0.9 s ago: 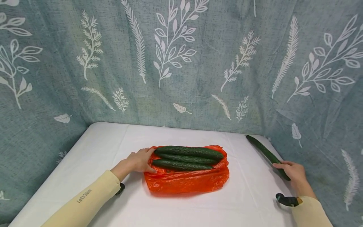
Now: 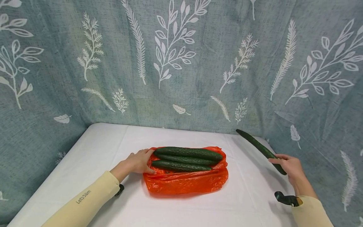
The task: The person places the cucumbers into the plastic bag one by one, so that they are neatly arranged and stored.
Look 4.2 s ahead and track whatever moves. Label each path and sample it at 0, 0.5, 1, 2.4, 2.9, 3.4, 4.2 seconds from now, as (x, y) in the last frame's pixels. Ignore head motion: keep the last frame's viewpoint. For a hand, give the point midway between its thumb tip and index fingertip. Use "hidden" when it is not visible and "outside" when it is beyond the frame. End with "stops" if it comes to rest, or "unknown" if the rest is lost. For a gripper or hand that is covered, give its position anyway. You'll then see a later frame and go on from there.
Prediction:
long dark green cucumber: (262, 149) (255, 145) (245, 141) (198, 153) (189, 156) (187, 158) (184, 160)
right hand: (273, 153) (266, 149) (258, 146) (219, 151) (210, 154) (207, 156) (207, 158)

